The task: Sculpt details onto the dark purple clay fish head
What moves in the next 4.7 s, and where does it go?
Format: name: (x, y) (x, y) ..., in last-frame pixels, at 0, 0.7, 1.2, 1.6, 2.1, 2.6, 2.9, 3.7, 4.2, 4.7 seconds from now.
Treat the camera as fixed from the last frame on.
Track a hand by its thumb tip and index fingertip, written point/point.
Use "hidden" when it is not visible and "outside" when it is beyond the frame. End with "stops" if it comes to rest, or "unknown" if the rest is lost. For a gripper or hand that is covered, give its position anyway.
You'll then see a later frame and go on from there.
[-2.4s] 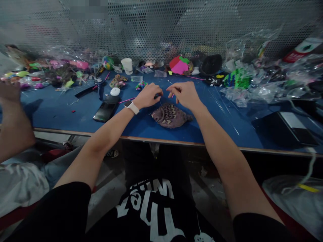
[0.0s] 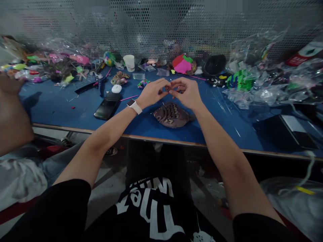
tiny clay piece: (169, 88) (170, 89) (170, 88) (170, 89) (175, 92) (175, 92) (175, 90) (170, 87) (171, 85) (172, 84)
right hand: (166, 92)/(168, 86) (166, 93)/(169, 85) (166, 91)/(168, 90) (166, 90)/(168, 94) (171, 96)/(169, 97) (172, 97)/(169, 97) (170, 95)/(170, 97) (167, 89)/(170, 93) (169, 88)/(169, 90) (169, 87)/(171, 89)

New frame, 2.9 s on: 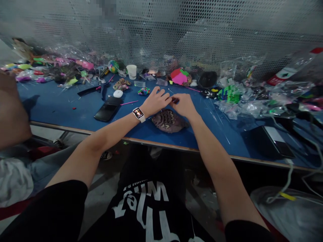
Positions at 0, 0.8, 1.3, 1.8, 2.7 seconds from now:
left hand: (166, 99)/(169, 102) (166, 95)/(166, 96) (167, 96)/(169, 95) (167, 95)/(170, 93) (169, 96)/(168, 97)
right hand: (167, 102)/(168, 104) (165, 96)/(168, 101) (167, 96)/(167, 98) (167, 95)/(169, 96) (169, 92)/(169, 95)

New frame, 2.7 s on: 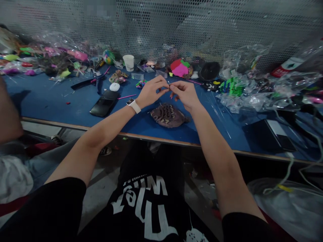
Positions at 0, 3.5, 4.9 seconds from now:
tiny clay piece: (170, 85) (171, 120) hidden
left hand: (168, 90)/(168, 90) (107, 108)/(109, 101) (107, 108)/(98, 95)
right hand: (169, 85)/(169, 88) (173, 121)/(171, 122) (141, 175)/(140, 178)

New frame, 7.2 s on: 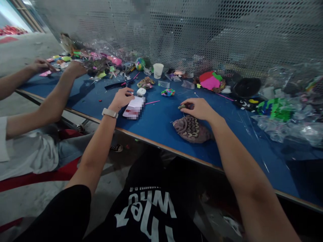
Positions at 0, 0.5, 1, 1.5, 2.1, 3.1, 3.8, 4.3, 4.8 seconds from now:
small brown clay lump: (183, 106) (183, 106) (183, 107) (182, 106) (183, 106) (183, 106) (183, 106) (191, 97) (188, 98)
left hand: (133, 98)/(134, 93) (133, 100)/(134, 91) (131, 100)/(135, 92) (134, 98)/(135, 92) (142, 105)/(139, 90) (139, 102)/(138, 92) (139, 101)/(138, 91) (185, 96)/(184, 96) (194, 96)/(185, 104)
right hand: (181, 110)/(180, 108) (181, 110)/(180, 108) (181, 111)/(180, 108) (181, 111)/(180, 108) (181, 110)/(180, 108) (181, 111)/(180, 108) (181, 110)/(179, 107) (190, 100)/(188, 99) (185, 102)/(183, 97)

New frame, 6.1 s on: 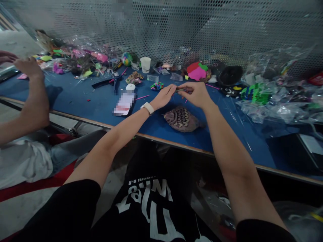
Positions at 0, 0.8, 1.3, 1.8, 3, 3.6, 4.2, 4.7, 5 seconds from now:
small brown clay lump: (178, 89) (178, 88) (171, 88) (169, 91) (168, 96) hidden hidden hidden hidden
tiny clay piece: hidden hidden (185, 84) (187, 86) (178, 91) (177, 93) (177, 89) (179, 91) (197, 84)
left hand: (177, 84)/(176, 93) (179, 86)/(175, 94) (176, 86)/(171, 94) (175, 89)/(169, 97) (171, 97)/(167, 100) (176, 97)/(175, 96) (177, 90)/(177, 89) (176, 91)/(176, 92) (165, 96)/(165, 97)
right hand: (177, 91)/(177, 89) (178, 88)/(179, 90) (184, 84)/(185, 85) (183, 87)/(185, 88) (178, 92)/(176, 93) (174, 93)/(178, 95) (176, 90)/(177, 93) (177, 88)/(180, 92) (192, 84)/(195, 85)

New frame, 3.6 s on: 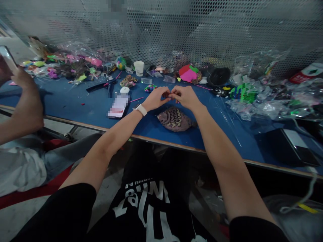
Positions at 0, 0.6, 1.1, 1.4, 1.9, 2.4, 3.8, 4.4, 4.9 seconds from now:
tiny clay piece: (170, 95) (169, 91) (172, 92) (189, 86) (174, 89) (173, 94) (182, 103) (179, 102) (179, 103)
left hand: (169, 99)/(168, 97) (169, 92)/(170, 91) (168, 93)/(168, 94) (159, 98)/(159, 99) (156, 99)/(157, 102) (158, 101)/(158, 100) (169, 99)/(171, 101) (186, 103)/(177, 103) (183, 103)/(177, 106)
right hand: (166, 95)/(171, 97) (168, 91)/(169, 95) (169, 90)/(173, 94) (184, 86)/(187, 87) (175, 93)/(173, 91) (171, 93)/(174, 95) (179, 103)/(182, 103) (177, 101)/(179, 103) (178, 102)/(178, 104)

